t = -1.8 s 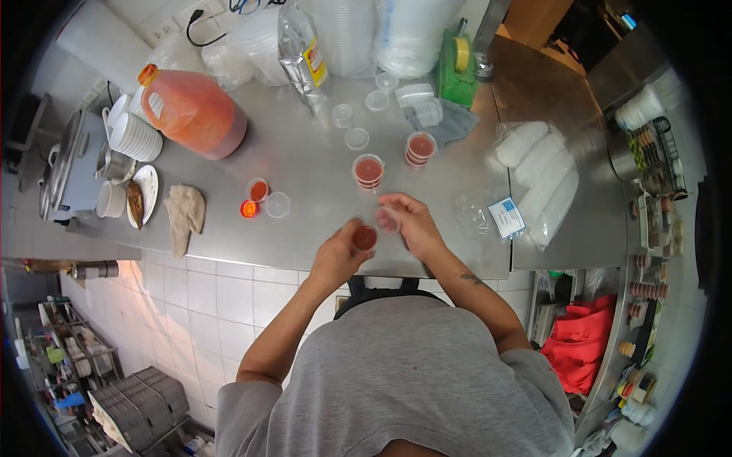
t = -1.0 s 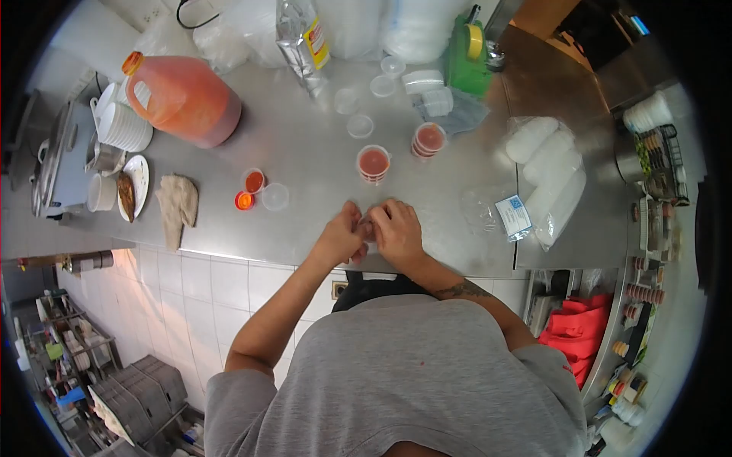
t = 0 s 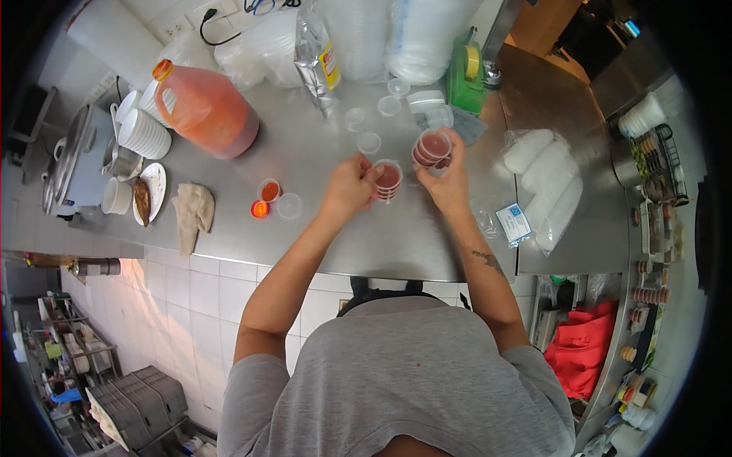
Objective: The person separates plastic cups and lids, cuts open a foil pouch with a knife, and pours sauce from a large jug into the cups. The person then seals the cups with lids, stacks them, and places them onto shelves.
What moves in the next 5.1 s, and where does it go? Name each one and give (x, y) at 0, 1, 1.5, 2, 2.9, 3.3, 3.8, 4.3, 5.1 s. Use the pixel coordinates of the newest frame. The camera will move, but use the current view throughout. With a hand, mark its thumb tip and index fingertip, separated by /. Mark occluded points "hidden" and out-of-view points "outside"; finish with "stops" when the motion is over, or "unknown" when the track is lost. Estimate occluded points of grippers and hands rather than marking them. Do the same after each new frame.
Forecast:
stack of lidded sauce cups: (387, 187) (387, 187) (387, 187) (387, 187) (390, 171) (388, 182) (395, 186) (410, 158) (388, 181)
short stack of lidded sauce cups: (433, 151) (385, 160) (385, 160) (385, 160) hidden hidden hidden hidden hidden
small cup of red sauce: (270, 191) (303, 194) (372, 235) (379, 238) (369, 227) (369, 227) (369, 227) (382, 184) (371, 223)
clear plastic lid: (289, 206) (289, 206) (393, 230) (379, 236) (369, 225) (369, 225) (369, 225) (382, 183) (370, 222)
lidded cup of red sauce: (435, 144) (385, 154) (385, 154) (385, 154) (385, 154) (358, 166) (336, 215) (329, 211) (329, 211)
left hand: (376, 167)/(370, 172) (304, 207)/(302, 179) (377, 248)/(368, 222) (377, 240)/(363, 226) (373, 191)/(351, 149) (378, 177)/(359, 130) (347, 219)/(331, 194) (391, 196)/(374, 166) (378, 239)/(360, 209)
right hand: (417, 165)/(443, 129) (404, 181)/(424, 150) (393, 224)/(387, 218) (386, 228)/(385, 223) (380, 204)/(396, 168) (382, 206)/(390, 175) (381, 200)/(395, 151) (393, 177)/(400, 126) (378, 202)/(381, 160)

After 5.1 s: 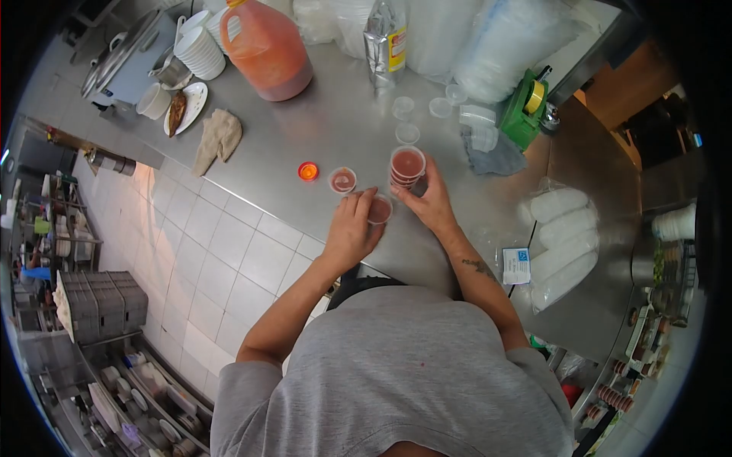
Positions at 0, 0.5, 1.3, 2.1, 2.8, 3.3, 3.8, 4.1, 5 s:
stack of lidded sauce cups: (406, 168) (410, 168) (413, 176) (474, 359) outside (548, 446) (587, 382) (596, 373) (591, 365)
small cup of red sauce: (379, 209) (414, 154) (408, 158) hidden hidden hidden hidden hidden hidden
clear plastic lid: (379, 208) (414, 153) (408, 157) hidden hidden hidden hidden hidden hidden
lidded cup of red sauce: (342, 181) (342, 181) (356, 183) (475, 312) outside (547, 422) (583, 361) hidden hidden
left hand: (380, 226)/(373, 190) (411, 176)/(412, 129) (352, 198)/(352, 168) (461, 336)/(492, 318) outside (537, 432)/(557, 419) (577, 370)/(589, 357) (585, 364)/(588, 353) (565, 353)/(577, 347)
right hand: (392, 191)/(412, 152) (390, 193)/(402, 165) (396, 200)/(417, 170) (426, 303)/(466, 293) (451, 433)/(477, 442) (514, 408)/(532, 415) (549, 358)/(566, 362) (561, 347)/(577, 351) (566, 340)/(576, 339)

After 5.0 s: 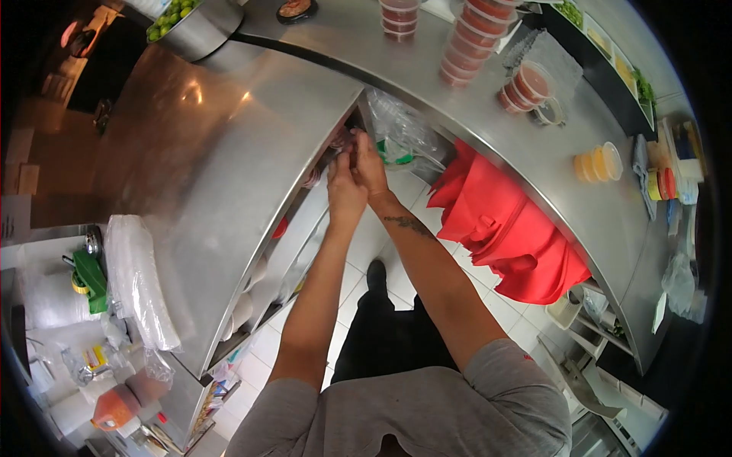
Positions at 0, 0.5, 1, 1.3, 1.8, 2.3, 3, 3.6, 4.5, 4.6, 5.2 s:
stack of lidded sauce cups: (344, 143) (353, 147) (364, 152) (372, 155) (372, 155) hidden hidden hidden hidden hidden hidden
tall stack of red sauce cups: (477, 38) (477, 38) (477, 38) (477, 38) (477, 38) (477, 38) (477, 38) (477, 38) (477, 38) (477, 38) (449, 27)
left hand: (356, 172)/(348, 144) (354, 141)/(339, 117) (350, 128)/(336, 127) (434, 139)/(424, 132) (561, 128)/(540, 100) (347, 115)/(322, 111) (321, 92)/(306, 87) (321, 98)/(308, 94) (357, 125)/(344, 113) (389, 144)/(374, 122) (490, 29)/outside
right hand: (350, 153)/(352, 130) (419, 221)/(415, 211) (607, 223)/(607, 217) (607, 216)/(603, 212) (605, 223)/(600, 219) (600, 222)/(598, 221) (599, 221)/(599, 219) (601, 220)/(600, 219) (596, 227)/(598, 224) (579, 228)/(581, 225) (425, 102)/(467, 63)

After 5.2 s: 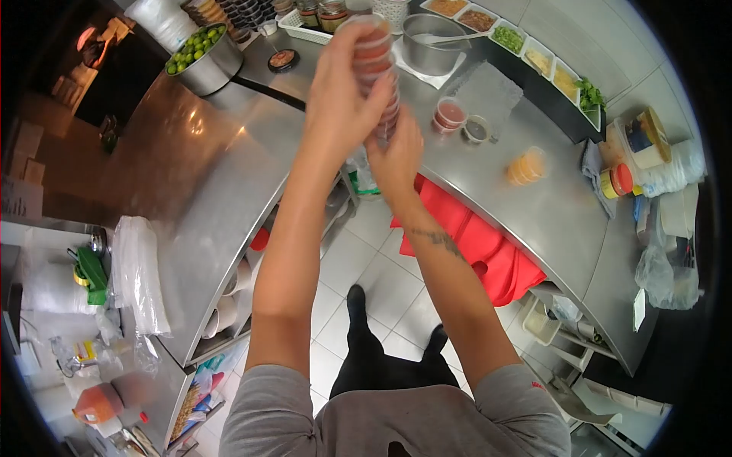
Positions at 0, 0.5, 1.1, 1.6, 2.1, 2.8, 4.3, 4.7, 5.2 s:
tall stack of red sauce cups: (376, 78) (326, 201) (324, 175) (314, 164) (320, 154) stops
short stack of red sauce cups: (448, 115) (448, 115) (448, 115) (448, 115) (448, 115) (448, 115) (448, 115) (445, 111) (435, 107)
left hand: (388, 78)/(362, 29) (325, 191)/(307, 169) (316, 159)/(308, 155) (318, 149)/(302, 149) (307, 149)/(302, 150) (319, 182)/(301, 171) (316, 191)/(307, 189) (363, 173)/(363, 168) (281, 204)/(276, 204)
right hand: (370, 135)/(399, 101) (344, 239)/(351, 212) (330, 192)/(335, 167) (314, 185)/(323, 165) (317, 188)/(327, 159) (314, 185)/(316, 155) (440, 173)/(443, 154) (433, 134)/(469, 111) (426, 137)/(459, 103)

